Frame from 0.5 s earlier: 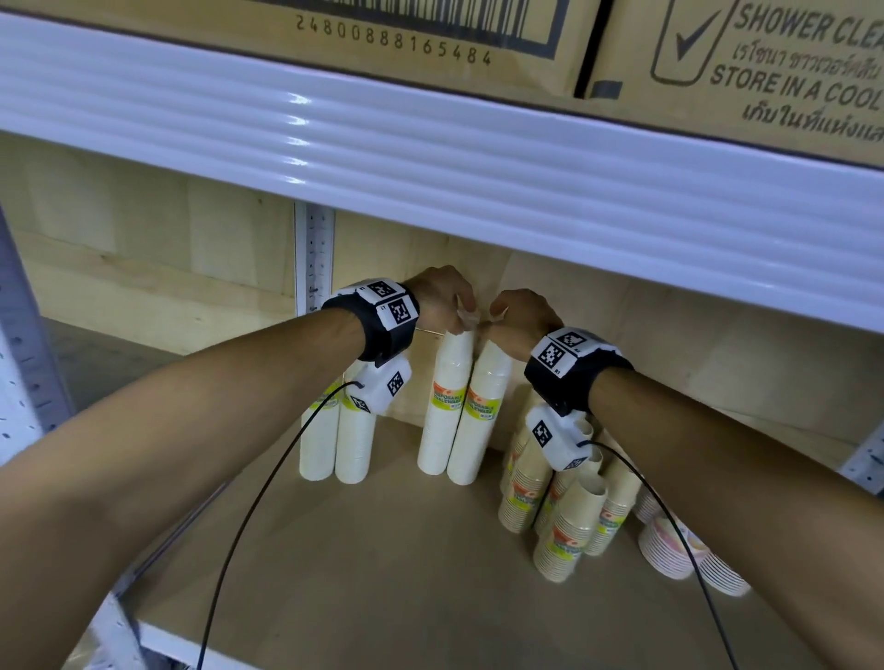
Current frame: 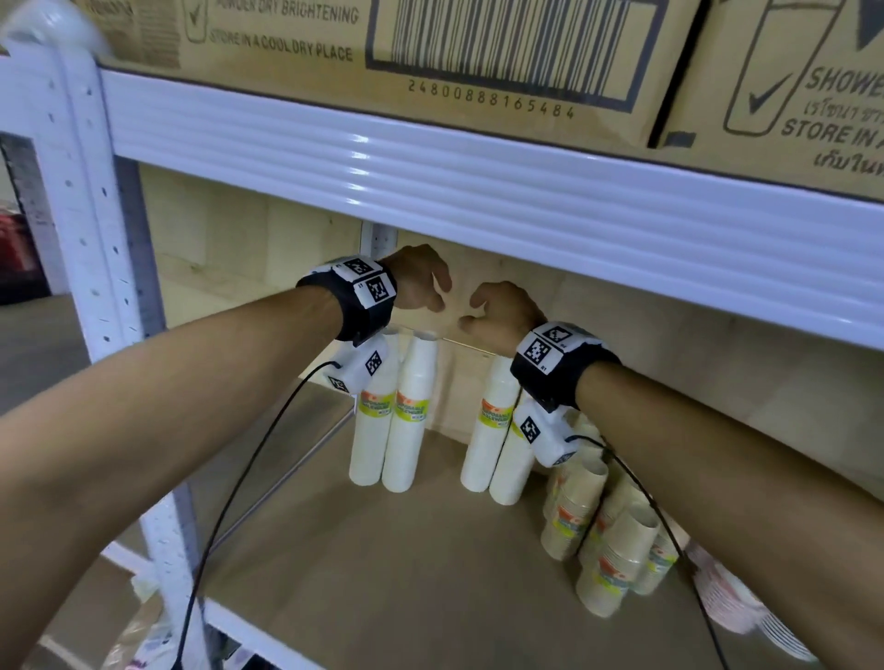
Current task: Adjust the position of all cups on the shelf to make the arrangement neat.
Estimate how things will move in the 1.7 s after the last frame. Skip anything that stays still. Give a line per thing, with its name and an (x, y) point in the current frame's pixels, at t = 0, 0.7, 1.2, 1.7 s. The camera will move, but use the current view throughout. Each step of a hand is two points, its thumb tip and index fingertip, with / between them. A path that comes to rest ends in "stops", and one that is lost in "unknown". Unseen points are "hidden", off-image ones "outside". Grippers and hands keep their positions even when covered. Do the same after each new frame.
tall stack of white cups: (374, 410) (365, 419) (389, 441) (466, 469)
tall stack of white cups: (410, 413) (401, 421) (429, 443) (504, 476)
left hand: (446, 302)/(449, 285) (398, 345)/(403, 327) (427, 352)/(433, 336) (499, 374)/(504, 358)
right hand: (462, 320)/(471, 303) (412, 345)/(415, 330) (438, 357)/(447, 341) (505, 379)/(517, 362)

